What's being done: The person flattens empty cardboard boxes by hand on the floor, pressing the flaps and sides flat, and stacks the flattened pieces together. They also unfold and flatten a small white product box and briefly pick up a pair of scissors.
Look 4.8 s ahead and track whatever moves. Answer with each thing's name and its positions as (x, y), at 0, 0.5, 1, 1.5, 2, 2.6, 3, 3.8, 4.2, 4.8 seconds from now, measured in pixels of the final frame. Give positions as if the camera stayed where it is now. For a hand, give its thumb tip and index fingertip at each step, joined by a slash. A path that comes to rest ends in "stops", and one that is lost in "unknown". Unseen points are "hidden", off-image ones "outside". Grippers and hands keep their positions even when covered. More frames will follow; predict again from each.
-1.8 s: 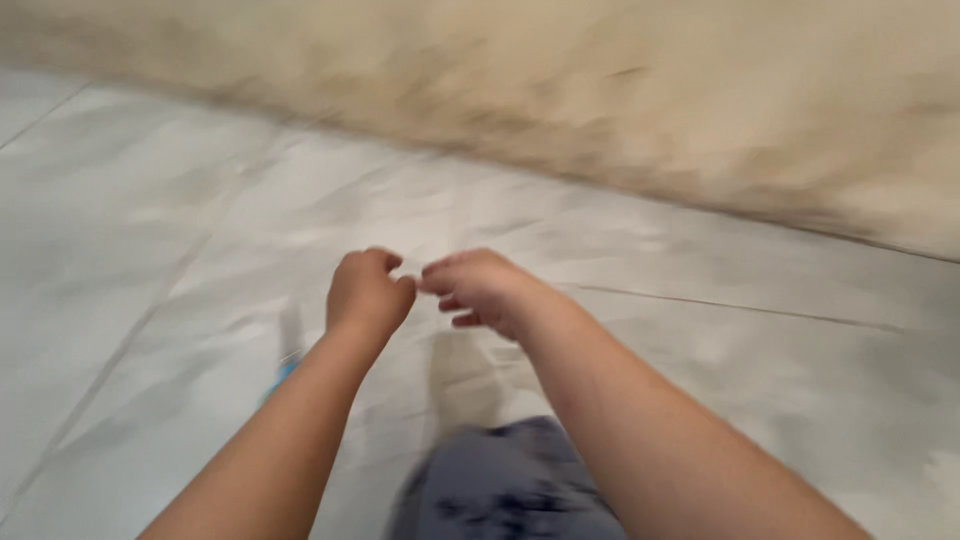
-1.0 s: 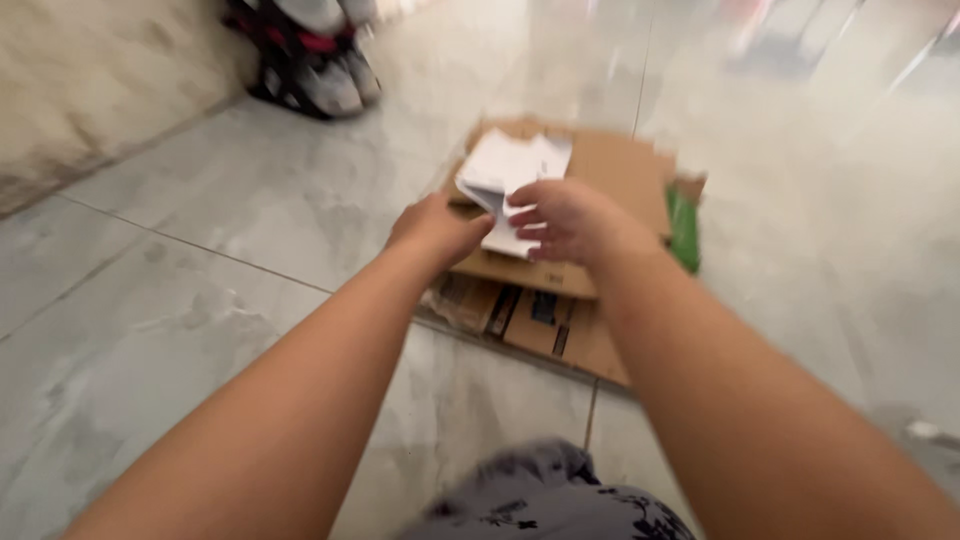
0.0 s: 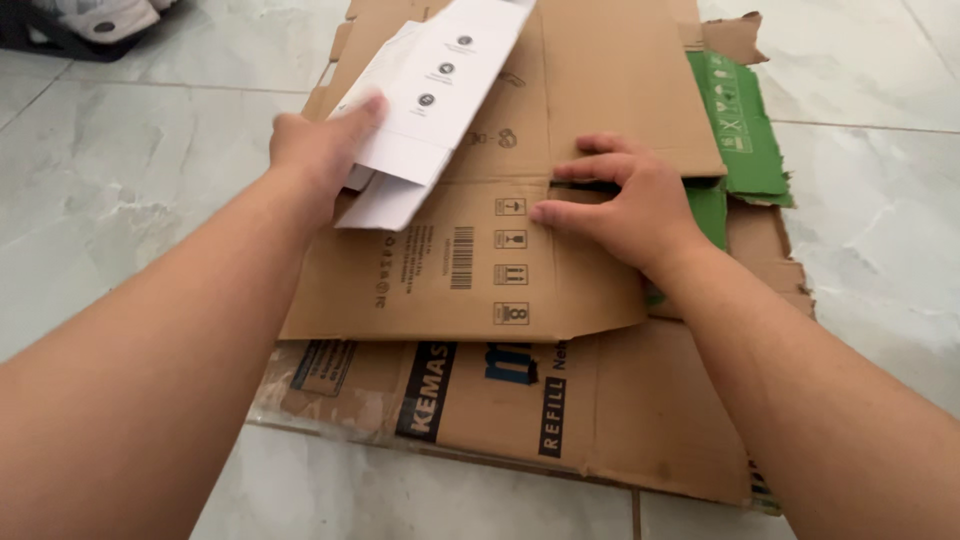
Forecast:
small white product box: (420, 105) (440, 136) (411, 208) (419, 229) (68, 311) hidden hidden hidden hidden hidden
plain brown flattened cardboard box: (518, 150) (521, 161) (506, 190) (527, 187) (271, 181) outside hidden hidden hidden hidden
green panda-print flattened box: (738, 132) (738, 132) (708, 120) (667, 114) (425, 23) hidden hidden hidden hidden hidden
large brown Mama Charcoal box: (518, 405) (518, 405) (518, 405) (587, 376) (493, 360) hidden hidden hidden hidden hidden
left hand: (376, 99)/(355, 140) (424, 168)/(375, 122) (381, 199)/(354, 217) (367, 180)/(377, 199) outside/(57, 278) outside unknown
right hand: (545, 220)/(566, 179) (610, 175)/(734, 120) (633, 164)/(795, 132) (696, 164)/(740, 202) (486, 99)/(490, 131) unknown

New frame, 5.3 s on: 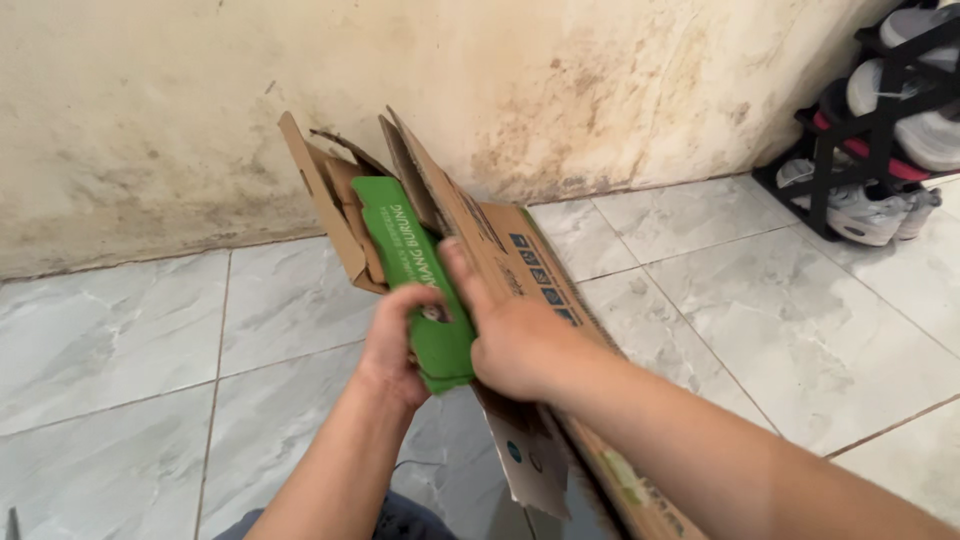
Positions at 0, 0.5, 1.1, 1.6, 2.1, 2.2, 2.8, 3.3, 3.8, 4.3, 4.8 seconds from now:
small white product box: (525, 457) (508, 467) (556, 411) (494, 369) (495, 333) (505, 322) (434, 357) (499, 337) (675, 298) (732, 321) (732, 332)
plain brown flattened cardboard box: (333, 210) (344, 225) (384, 205) (418, 130) (502, 250) (502, 241) (476, 280) (481, 285) (481, 285) (481, 285) (465, 299)
green panda-print flattened box: (413, 270) (416, 233) (471, 228) (493, 158) (627, 221) (623, 254) (602, 278) stops
large brown Mama Charcoal box: (540, 330) (552, 370) (615, 381) (583, 366) (654, 406) (643, 423) (631, 430) stops
left hand: (437, 282)/(460, 287) (371, 274)/(450, 290) (436, 251)/(511, 253) (474, 200)/(531, 206) (552, 318)/(516, 275) (542, 330)/(490, 283) (420, 336)/(383, 337) (478, 332)/(405, 314) (650, 319)/(606, 281) (711, 399)/(690, 346) (447, 325)/(344, 323)
right hand: (486, 342)/(495, 292) (463, 341)/(480, 328) (525, 309)/(507, 291) (554, 239)/(533, 221) (664, 339)/(646, 313) (655, 352)/(654, 319) (614, 340)/(655, 354) (487, 354)/(534, 329) (698, 318)/(714, 300) (744, 364)/(752, 352) (559, 328)/(592, 311)

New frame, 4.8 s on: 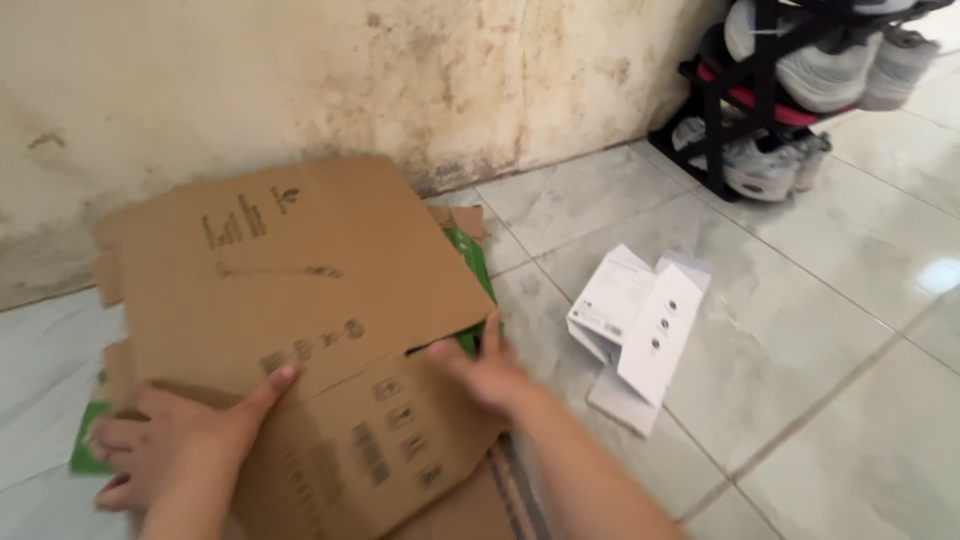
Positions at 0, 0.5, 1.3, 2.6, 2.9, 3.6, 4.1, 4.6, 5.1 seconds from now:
small white product box: (642, 327) (642, 327) hidden (617, 335) (618, 345) (622, 371) (624, 394) (624, 394) hidden
plain brown flattened cardboard box: (307, 337) (333, 418) (697, 359) (802, 287) (749, 320) (702, 314) (691, 303) stops
green panda-print flattened box: (468, 270) (468, 270) (468, 270) (468, 270) (468, 270) (468, 270) (383, 306) (392, 357) (388, 363)
left hand: (280, 379)/(122, 404) (206, 463)/(218, 422) (624, 369)/(587, 352) (712, 395)/(687, 366) (671, 405)/(645, 359) (537, 333)/(532, 310) (301, 306)/(243, 321) (286, 355)/(276, 390) (218, 379)/(218, 364)
right hand: (440, 353)/(488, 321) (463, 447)/(495, 417) (789, 376)/(877, 317) (871, 370)/(834, 318) (752, 495)/(723, 403) (626, 380)/(641, 345) (467, 347)/(518, 339) (487, 412)/(547, 373) (557, 417)/(621, 389)

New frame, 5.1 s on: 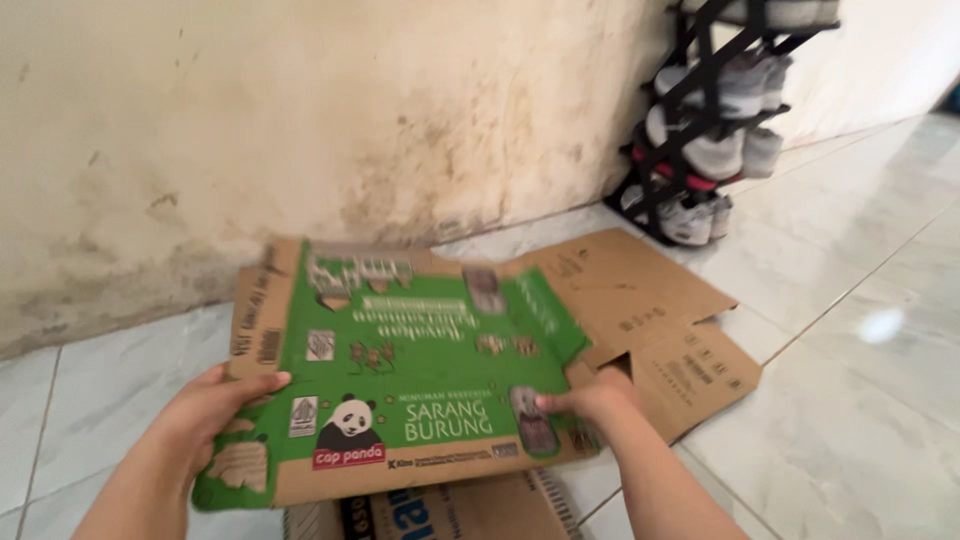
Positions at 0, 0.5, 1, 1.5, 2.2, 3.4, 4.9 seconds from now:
green panda-print flattened box: (413, 368) (572, 273) (621, 344) (624, 335) (685, 279) stops
large brown Mama Charcoal box: (435, 510) (435, 510) (435, 510) (435, 510) (414, 412) (414, 354) (607, 345)
left hand: (285, 376)/(278, 370) (488, 322)/(474, 314) (589, 394)/(568, 402) (567, 383)/(547, 388) (342, 367)/(293, 363) (295, 346)/(262, 366) (514, 340)/(527, 338)
right hand: (546, 407)/(593, 389) (750, 279)/(790, 235) (684, 418)/(737, 373) (625, 399)/(662, 353) (448, 368)/(498, 350) (480, 301)/(526, 303) (721, 347)/(742, 357)

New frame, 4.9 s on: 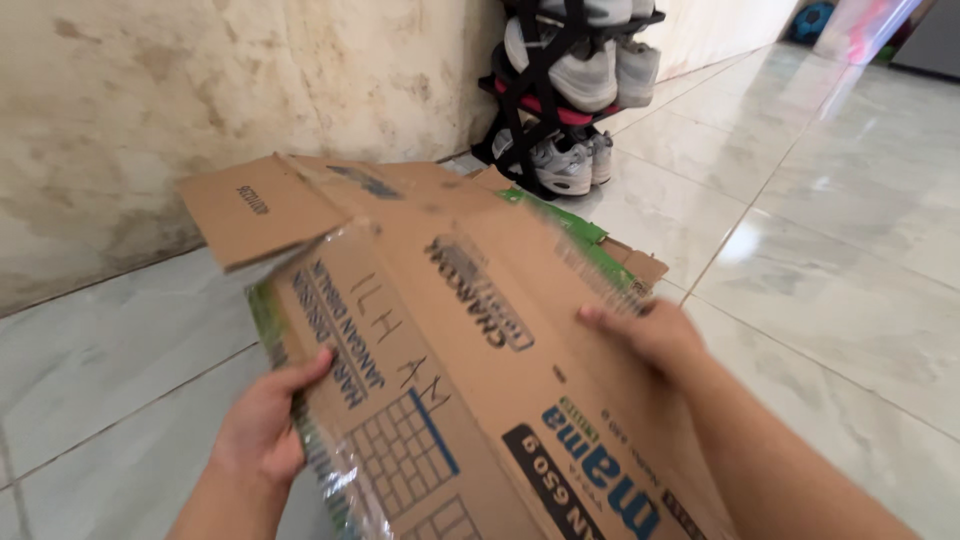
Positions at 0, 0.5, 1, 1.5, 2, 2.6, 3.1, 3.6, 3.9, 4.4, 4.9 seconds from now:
plain brown flattened cardboard box: (596, 335) (596, 335) (596, 335) (596, 335) (596, 335) (596, 335) (596, 335) (596, 335) (596, 335) (475, 255) hidden
green panda-print flattened box: (578, 233) (578, 233) (578, 233) (578, 233) (578, 233) (578, 233) (578, 233) (578, 233) (459, 235) (398, 256) (268, 181)
large brown Mama Charcoal box: (480, 322) (551, 224) (474, 343) (359, 414) (376, 366) (472, 359) (456, 336) (406, 351) (397, 369) (367, 399) (259, 444)
left hand: (322, 354)/(347, 345) (369, 235)/(392, 214) (343, 370)/(353, 364) (213, 474)/(200, 479) (232, 464)/(261, 450) (364, 404)/(351, 400) (361, 381)/(323, 374) (286, 367)/(294, 375) (277, 377)/(292, 387) (220, 411)/(243, 417) outside/(6, 455)
right hand: (585, 319)/(615, 322) (686, 188)/(728, 203) (563, 360)/(599, 349) (469, 383)/(528, 356) (544, 278)/(567, 296) (605, 329)/(644, 348) (548, 312)/(612, 284) (514, 337)/(554, 316) (499, 310)/(560, 292) (508, 360)/(508, 374) (518, 337)/(507, 338)

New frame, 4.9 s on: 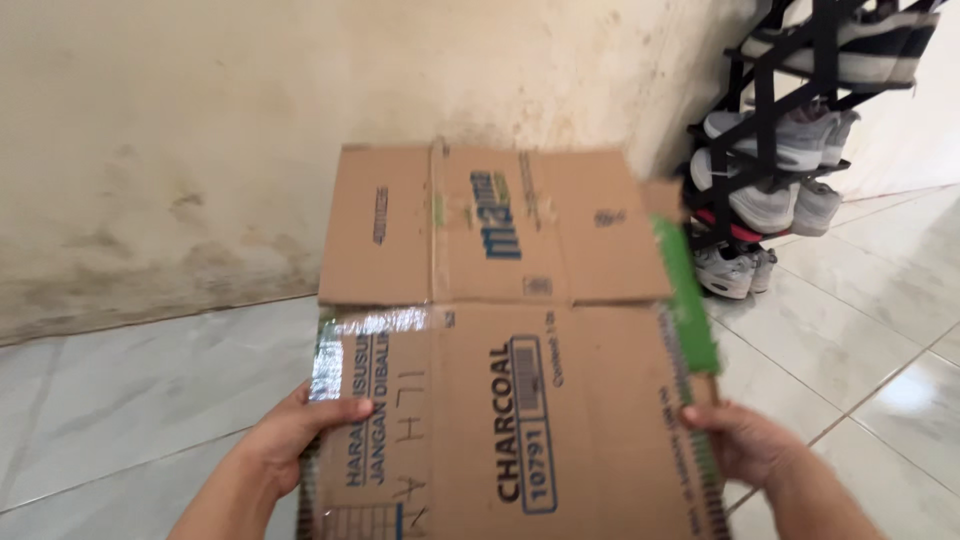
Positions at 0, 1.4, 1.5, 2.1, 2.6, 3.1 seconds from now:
plain brown flattened cardboard box: hidden (610, 336) (604, 335) (571, 335) (583, 378) (583, 378)
green panda-print flattened box: (682, 293) (600, 340) (593, 339) (552, 340) stops
large brown Mama Charcoal box: (502, 428) (496, 415) (487, 412) (443, 424) (448, 412) (448, 412)
left hand: (363, 402)/(366, 387) (400, 388)/(399, 406) (379, 393)/(378, 410) (360, 381)/(326, 397) (392, 349)/(337, 254) (344, 320)/(142, 9)
right hand: (689, 406)/(671, 405) (612, 397)/(616, 410) (608, 398)/(602, 411) (559, 395)/(577, 422) (568, 340)/(637, 271) unknown

